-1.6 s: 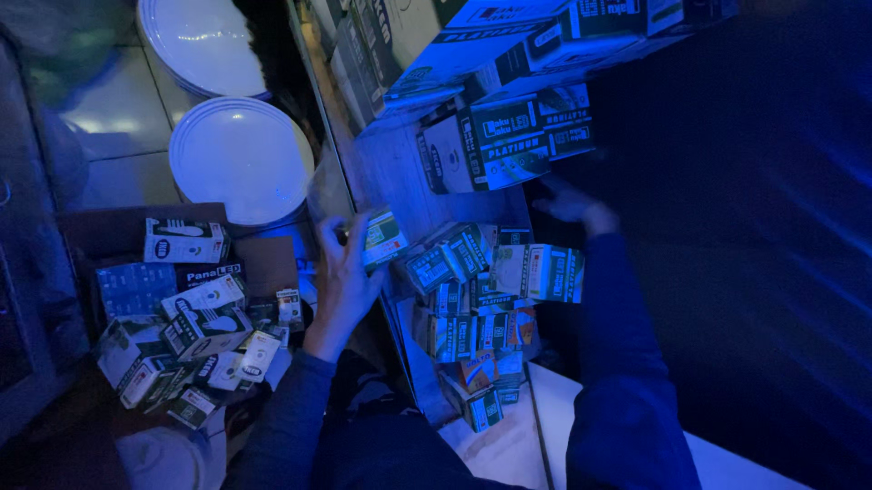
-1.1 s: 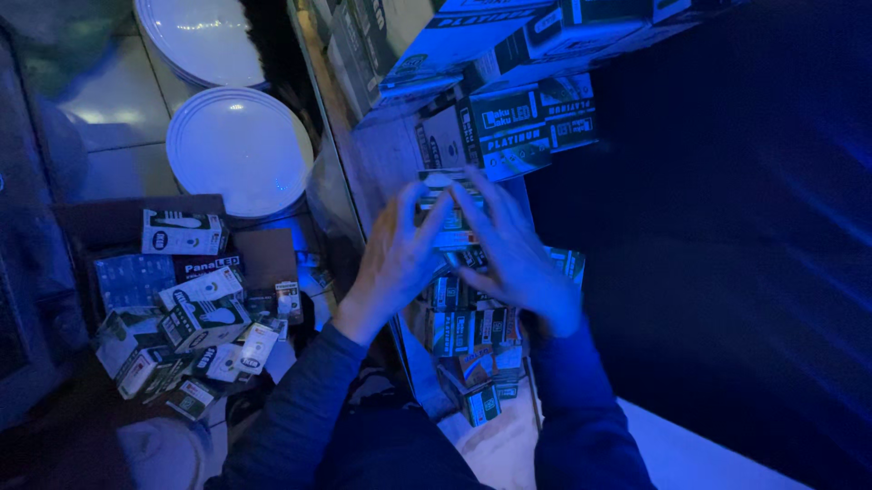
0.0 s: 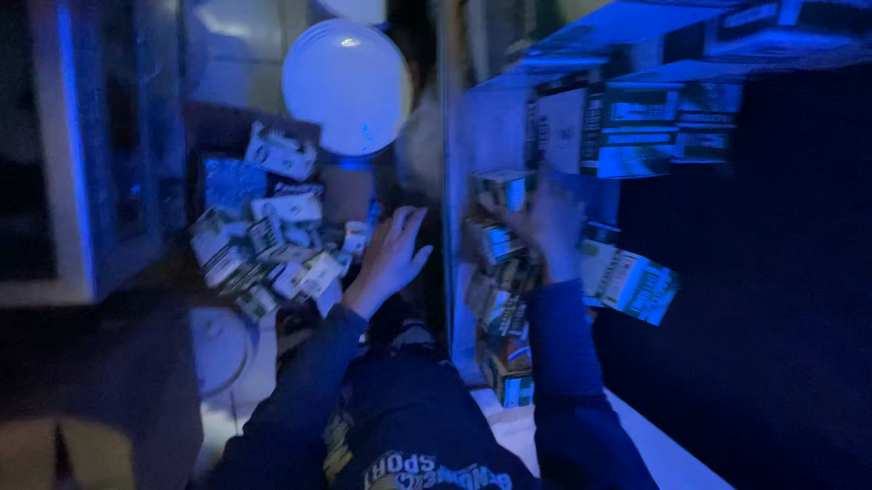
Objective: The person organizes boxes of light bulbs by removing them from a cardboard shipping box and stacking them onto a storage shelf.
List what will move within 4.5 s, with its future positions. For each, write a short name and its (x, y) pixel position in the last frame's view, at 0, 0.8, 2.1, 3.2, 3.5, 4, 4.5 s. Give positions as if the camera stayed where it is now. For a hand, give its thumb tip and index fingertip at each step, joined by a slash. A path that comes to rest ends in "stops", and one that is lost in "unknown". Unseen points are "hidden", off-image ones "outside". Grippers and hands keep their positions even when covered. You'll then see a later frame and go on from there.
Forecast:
left hand: (428, 249)/(420, 208) (356, 279)/(341, 244) (274, 294)/(242, 244) (246, 321)/(206, 275) (253, 311)/(210, 269) (304, 296)/(279, 253) (305, 318)/(290, 286)
right hand: (497, 213)/(551, 160) (402, 234)/(402, 197) (282, 323)/(243, 276) (254, 337)/(213, 299) (244, 346)/(194, 310) (305, 320)/(280, 282) (324, 311)/(313, 279)

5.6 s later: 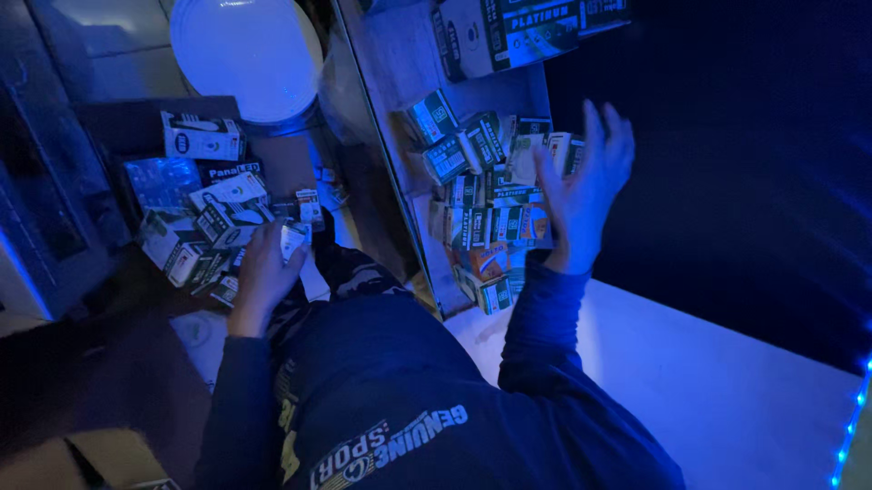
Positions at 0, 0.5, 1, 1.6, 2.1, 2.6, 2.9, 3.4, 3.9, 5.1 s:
green and white Platinum LED bulb box: (549, 159) (574, 151) (468, 61) (453, 56) (629, 81) (553, 86) (564, 77) (570, 71) (572, 91) (583, 57)
left hand: (303, 249)/(280, 217) (385, 213)/(374, 171) (351, 223)/(334, 184) (337, 229)/(318, 188) (436, 167)/(422, 113) (470, 156)/(443, 85) (458, 148)/(440, 85) (456, 144)/(443, 85) (455, 147)/(447, 90) (467, 133)/(460, 73)
right hand: (537, 151)/(590, 106) (553, 158)/(613, 120) (462, 108)/(523, 31) (471, 106)/(510, 8) (628, 128)/(698, 71) (565, 101)/(578, 53) (578, 63)/(599, 39) (560, 83)/(593, 42) (562, 103)/(592, 61) (565, 75)/(604, 39)

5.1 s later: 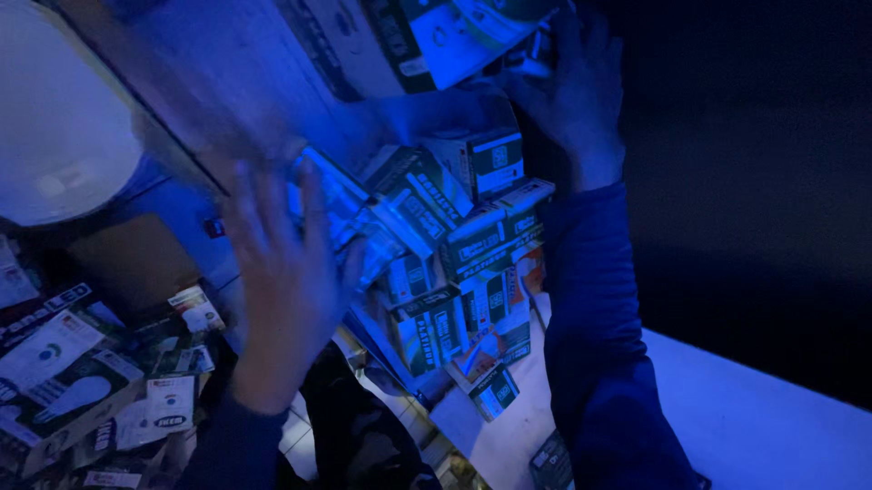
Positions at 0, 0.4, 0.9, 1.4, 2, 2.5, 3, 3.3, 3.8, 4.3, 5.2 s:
green and white 15W bulb box: (322, 188) (347, 176) (330, 194) (323, 196) (320, 191) (329, 186) (328, 189) (328, 189) (323, 190) (320, 198) (313, 194)
green and white Platinum LED bulb box: (529, 54) (558, 46) (558, 46) (558, 46) (548, 51) (549, 48) (543, 57) hidden hidden hidden hidden
green and white 15W bulb box: (481, 161) (481, 161) (472, 135) (465, 103) (467, 112) (467, 112) (463, 113) (503, 83) (482, 87) stops
green and white Platinum LED bulb box: (422, 193) (422, 193) (422, 193) (422, 193) (422, 193) (422, 193) (422, 193) (422, 193) (422, 193) (426, 175) (442, 113)
right hand: (506, 82)/(555, 12) (517, 147)/(521, 79) (481, 180)/(490, 99) (459, 142)/(497, 55) (561, 84)/(586, 20) (532, 50)/(567, 12) (480, 152)/(498, 83) (504, 102)/(558, 37) (482, 154)/(507, 98) (439, 232)/(445, 130) (407, 231)/(406, 165)

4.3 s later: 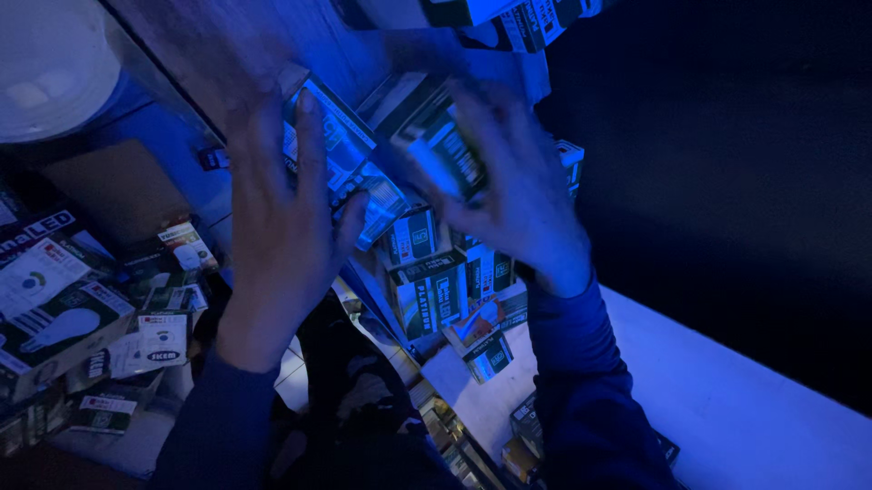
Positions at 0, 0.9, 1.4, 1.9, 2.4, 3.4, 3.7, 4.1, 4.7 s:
green and white 15W bulb box: (331, 132) (333, 125) (348, 111) (381, 83) (389, 92) (380, 94) (386, 87) (394, 87) (444, 56)
green and white 15W bulb box: (529, 24) (529, 24) (529, 24) (537, 5) (574, 63) (586, 32) stops
green and white Platinum LED bulb box: (429, 136) (469, 54) (469, 54) (469, 54) (469, 54) (504, 41) (502, 25) stops
green bulb box with barcode end: (377, 203) (377, 203) (377, 203) hidden hidden hidden hidden hidden (367, 184)
left hand: (361, 199)/(303, 97) (358, 187)/(316, 95) (374, 172)/(365, 98) (404, 145)/(411, 74) (401, 149)/(402, 80) (397, 142)/(401, 78) (390, 139)/(402, 76) (415, 148)/(370, 55) (403, 232)/(336, 119)
right hand: (444, 197)/(464, 80) (412, 192)/(420, 115) (558, 50)/outside (523, 40)/outside (576, 96)/(624, 58) (495, 79)/(545, 14) (497, 48)/outside (416, 171)/(433, 67) (437, 93)/(485, 29)

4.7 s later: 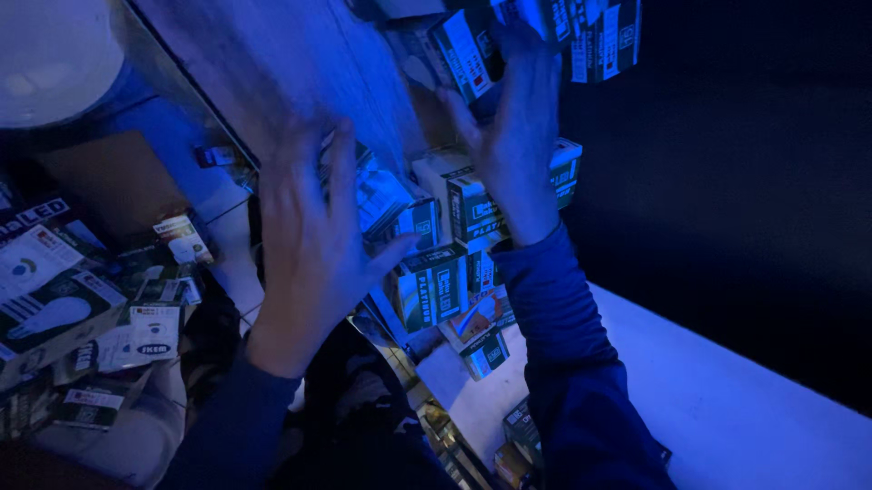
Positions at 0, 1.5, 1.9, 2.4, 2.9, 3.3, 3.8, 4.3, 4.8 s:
green and white 15W bulb box: (456, 57) (453, 58) (453, 58) (453, 58) (387, 90) (373, 101) (369, 101) (365, 98) (359, 81)
green bulb box with barcode end: (375, 191) (357, 193) (364, 190) (336, 169) (409, 241) (377, 215) (352, 189) (359, 179) (355, 172)
green and white Platinum LED bulb box: (466, 199) (475, 135) (447, 139) (447, 142) (449, 172) (465, 148) (472, 73) (451, 58) (451, 58)
green and white Platinum LED bulb box: (563, 167) (563, 167) (563, 167) (563, 167) (563, 167) (546, 162) (531, 158) (519, 154) (555, 84)
left hand: (408, 236)/(344, 122) (368, 242)/(336, 170) (373, 246)/(342, 171) (348, 240)/(328, 121) (401, 304)/(397, 192) (381, 274)/(359, 171) (362, 253)/(332, 151) (367, 237)/(332, 144) (364, 238)/(328, 141)
right hand: (445, 92)/(499, 30) (483, 186)/(539, 115) (459, 191)/(503, 106) (465, 197)/(481, 102) (447, 235)/(451, 137) (468, 208)/(496, 112) (462, 102)/(540, 29) (530, 202)/(565, 116) (514, 104)/(600, 44)

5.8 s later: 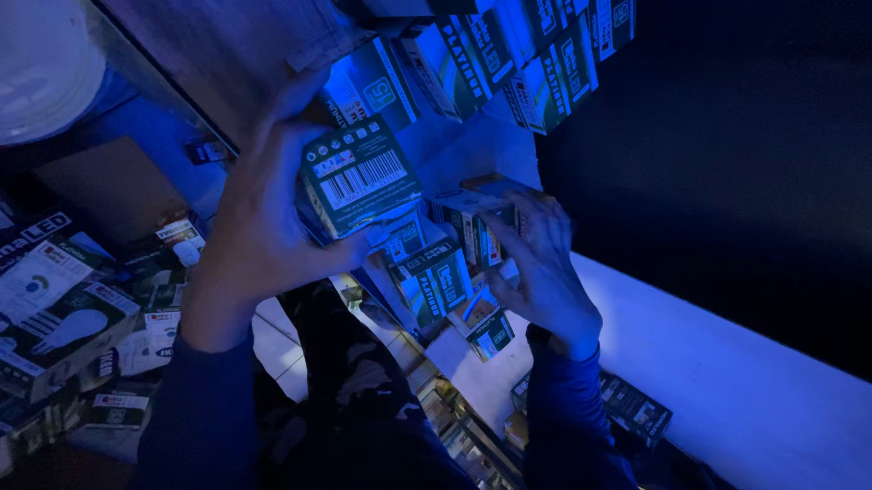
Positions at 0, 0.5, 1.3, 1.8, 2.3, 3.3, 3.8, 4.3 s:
green and white 15W bulb box: (357, 84) (357, 90) (372, 87) (351, 88) (381, 131) (482, 187) (567, 242) (537, 209)
green bulb box with barcode end: (360, 178) (358, 182) (374, 177) (343, 202) (261, 207) (345, 196) (358, 201) (390, 189)
small green and white LED bulb box: (477, 226) (471, 236) (469, 136) (491, 124) stops
left hand: (368, 233)/(327, 134) (367, 239)/(331, 148) (376, 232)/(340, 142) (359, 260)/(319, 161) (306, 252)/(195, 168) (363, 233)/(303, 167) (369, 244)/(325, 168) (394, 239)/(357, 158)
right hand: (487, 276)/(487, 216) (472, 273)/(504, 224) (469, 176)/(498, 138) (403, 163)/(363, 79) (422, 195)/(421, 114) (502, 255)/(559, 211) (577, 291)/(618, 239) (540, 249)/(582, 197)

